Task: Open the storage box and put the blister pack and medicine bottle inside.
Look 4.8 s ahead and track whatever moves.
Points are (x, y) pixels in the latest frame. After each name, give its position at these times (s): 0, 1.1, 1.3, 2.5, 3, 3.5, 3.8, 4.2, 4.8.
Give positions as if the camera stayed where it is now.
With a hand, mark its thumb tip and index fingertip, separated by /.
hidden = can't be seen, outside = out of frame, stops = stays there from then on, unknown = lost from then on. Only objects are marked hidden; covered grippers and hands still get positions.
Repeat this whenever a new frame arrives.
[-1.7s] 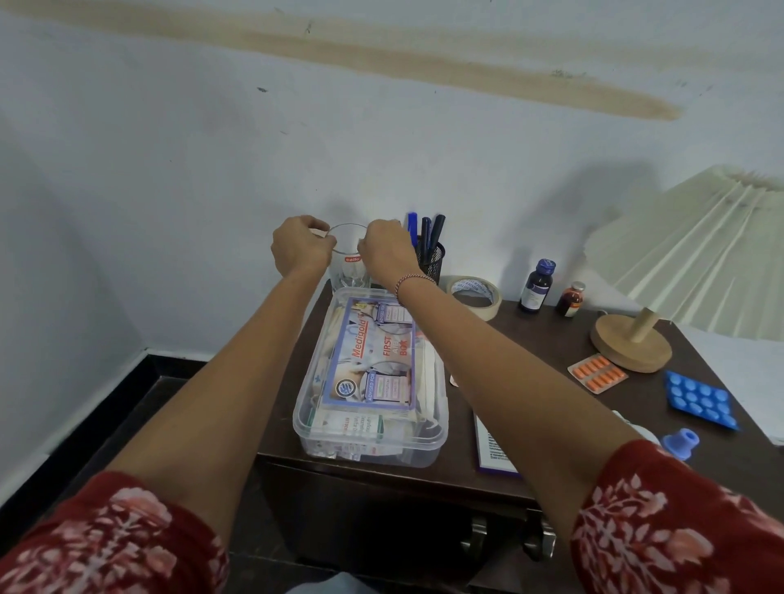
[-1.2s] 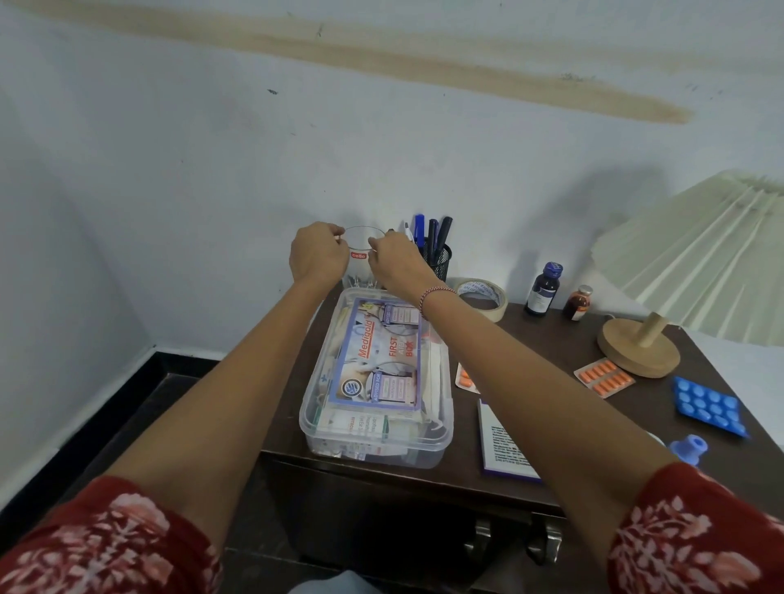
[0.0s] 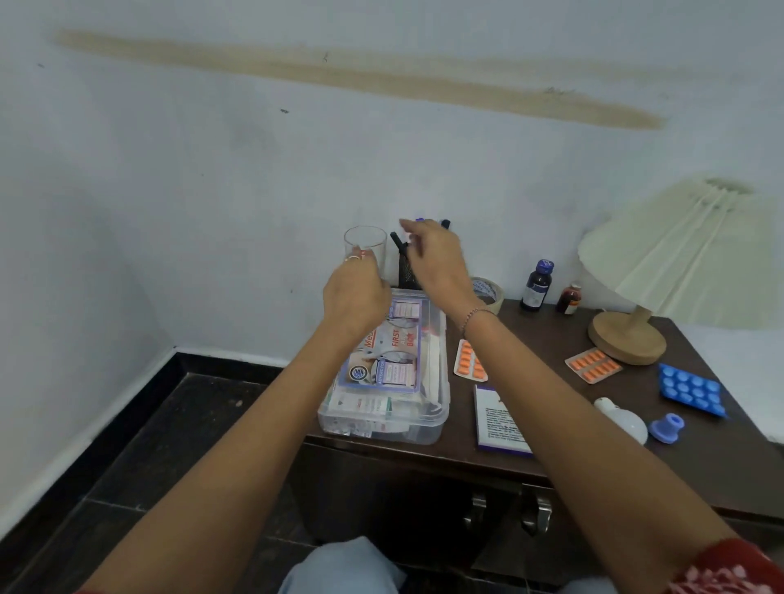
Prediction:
clear plastic storage box with hinged lid: (387, 365) (375, 359) (371, 360) (386, 371) (370, 373) (373, 363) (374, 359) (377, 358) (387, 361)
left hand: (375, 275)/(366, 251) (444, 388)/(456, 396) (425, 388)/(443, 394) (390, 319)/(383, 325) (243, 259)/(249, 253) (223, 286)/(248, 240) (302, 298)/(296, 289) (335, 336)/(320, 323) (344, 336)/(330, 328)
right hand: (418, 238)/(405, 217) (437, 323)/(442, 316) (436, 327)/(439, 322) (421, 264)/(418, 247) (322, 266)/(351, 232) (270, 372)/(270, 365) (269, 364)/(275, 366) (277, 358)/(277, 344) (291, 371)/(290, 359)

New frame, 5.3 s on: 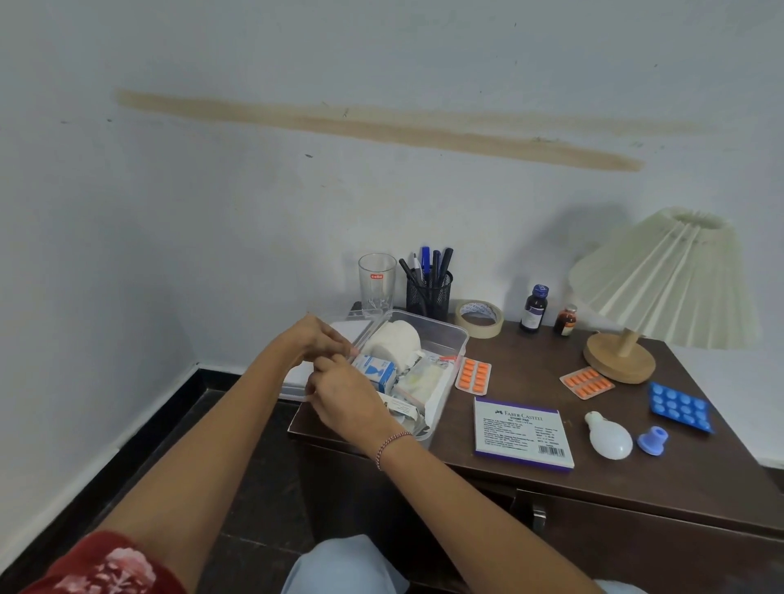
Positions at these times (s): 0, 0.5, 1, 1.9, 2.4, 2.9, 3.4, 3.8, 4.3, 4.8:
orange pill blister pack: (473, 376) (473, 376) (473, 376) (473, 376) (473, 376) (477, 376) (478, 373) (479, 372) (489, 372) (500, 339)
left hand: (351, 355)/(347, 352) (349, 352)/(346, 353) (361, 327)/(362, 336) (473, 362)/(473, 365) (486, 354)/(488, 365) (490, 345)/(495, 357) (488, 351)/(489, 353) (486, 352)/(487, 355) (493, 355)/(494, 366) (492, 344)/(497, 343)
right hand: (312, 385)/(308, 375) (323, 381)/(318, 369) (381, 361)/(376, 338) (503, 350)/(494, 337) (511, 344)/(501, 332) (494, 361)/(494, 338) (489, 367)/(490, 345) (493, 365)/(491, 344) (508, 357)/(499, 350) (521, 328)/(517, 318)

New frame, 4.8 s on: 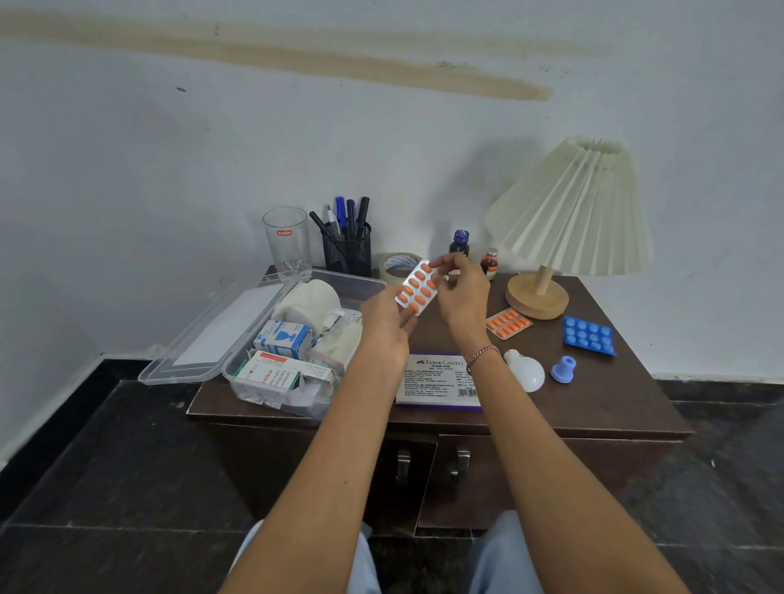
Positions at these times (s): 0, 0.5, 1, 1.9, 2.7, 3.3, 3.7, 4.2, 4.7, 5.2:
orange pill blister pack: (418, 288) (365, 284) (345, 321) (347, 339) (347, 339) (347, 339) (347, 339) (347, 339) (347, 339) hidden
orange pill blister pack: (507, 323) (507, 323) (507, 323) (507, 323) (506, 323) (471, 307) (436, 292) (375, 292) (344, 317) (345, 338)
left hand: (407, 293)/(412, 291) (339, 280)/(337, 280) (309, 290)/(309, 303) (464, 284)/(464, 288) (484, 302)/(478, 302) (443, 283)/(436, 284) (400, 283)/(395, 273) (355, 288)/(354, 290) (322, 319)/(314, 317) (324, 317)/(304, 309)
right hand: (439, 274)/(435, 264) (391, 268)/(394, 258) (371, 276)/(371, 280) (512, 285)/(504, 294) (536, 316)/(546, 300) (503, 310)/(505, 297) (459, 291)/(471, 283) (400, 274)/(410, 272) (372, 297)/(356, 293) (379, 303)/(354, 299)

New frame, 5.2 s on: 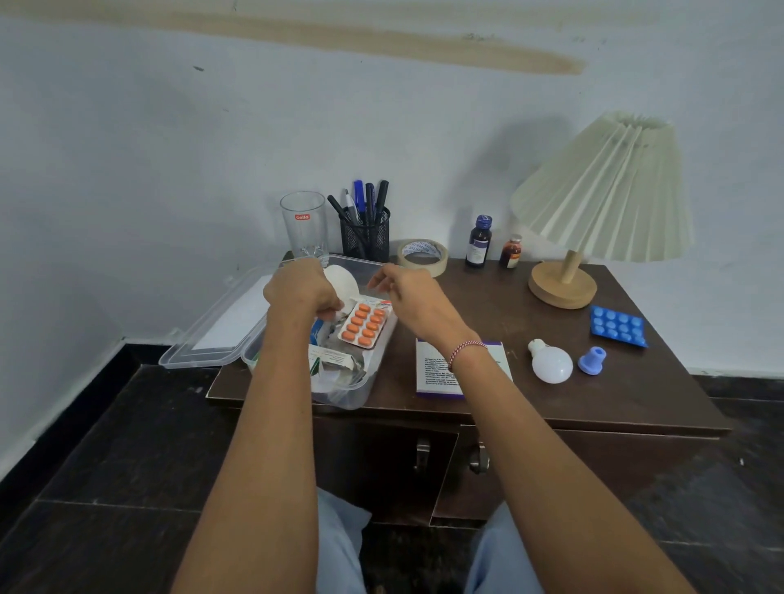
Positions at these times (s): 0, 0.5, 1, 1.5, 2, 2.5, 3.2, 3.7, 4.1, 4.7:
blue pill blister pack: (617, 326) (617, 326) (617, 326) (616, 325) (614, 322) (600, 298) (509, 270) (406, 268) (366, 281) (352, 308)
left hand: (342, 303)/(322, 294) (472, 272)/(480, 276) (582, 296)/(583, 308) (602, 288)/(588, 306) (596, 293)/(589, 306) (567, 279)/(570, 286) (478, 272)/(482, 268) (376, 271)/(375, 266) (335, 268)/(338, 263) (339, 271)/(335, 275)
right hand: (399, 289)/(373, 284) (509, 264)/(481, 264) (654, 295)/(636, 294) (643, 328)/(654, 322) (648, 321)/(653, 315) (635, 301)/(637, 287) (533, 281)/(537, 268) (430, 275)/(440, 262) (401, 276)/(401, 274) (380, 286)/(378, 292)

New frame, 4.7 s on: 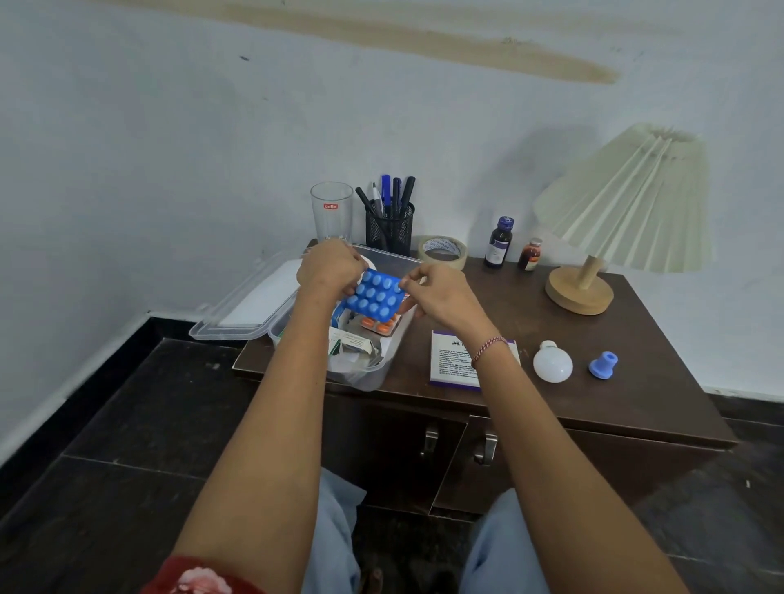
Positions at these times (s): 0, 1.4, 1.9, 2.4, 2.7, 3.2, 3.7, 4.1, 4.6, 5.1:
dark medicine bottle with blue cap: (499, 242) (499, 242) (501, 235) (498, 229) (487, 213) (449, 217) (396, 234) (391, 259) (387, 259) (384, 257)
left hand: (363, 260)/(359, 264) (485, 215)/(489, 234) (492, 225)/(504, 238) (489, 227)/(493, 236) (476, 214)/(482, 210) (435, 231)/(438, 208) (393, 243)/(390, 235) (385, 259)/(389, 259) (384, 255)/(389, 251) (377, 234)/(388, 246)
right hand: (403, 277)/(400, 283) (493, 257)/(497, 245) (498, 242)/(505, 239) (494, 242)/(495, 234) (480, 235)/(484, 212) (450, 239)/(466, 213) (406, 258)/(407, 232) (412, 276)/(401, 252) (404, 273)/(395, 252) (400, 272)/(392, 256)

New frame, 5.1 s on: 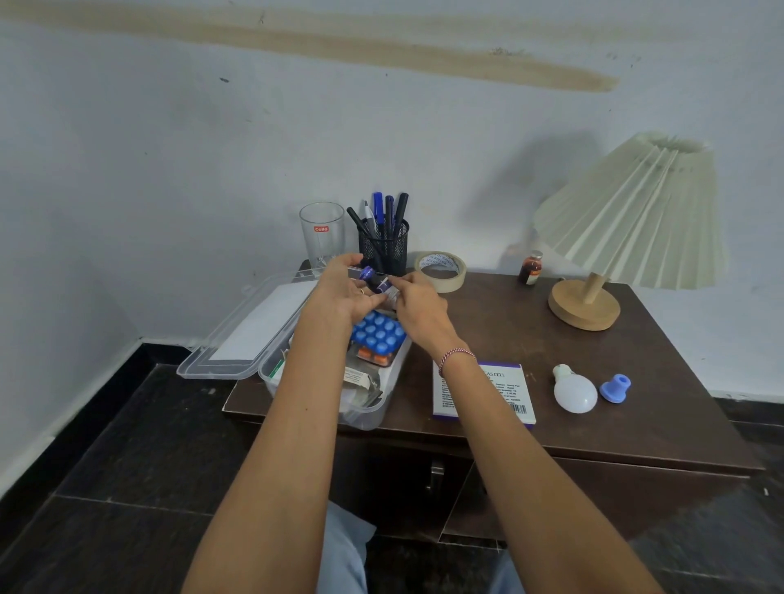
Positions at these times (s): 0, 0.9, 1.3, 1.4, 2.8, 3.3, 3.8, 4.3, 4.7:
small brown medicine bottle: (530, 268) (530, 268) (534, 262) (539, 263) (454, 258) (389, 289) (368, 343) (373, 371) (368, 387)
left hand: (371, 260)/(382, 269) (432, 259)/(440, 259) (510, 249)/(519, 252) (519, 236)/(515, 249) (445, 251)/(451, 238) (381, 286)/(383, 279) (359, 336)/(357, 338) (373, 362)/(367, 361) (364, 373)/(363, 371)
right hand: (397, 296)/(388, 278) (489, 270)/(482, 252) (507, 280)/(536, 260) (510, 275)/(541, 257) (460, 259)/(466, 237) (392, 296)/(396, 268) (360, 351)/(364, 322) (365, 379)/(373, 345) (366, 398)/(367, 366)

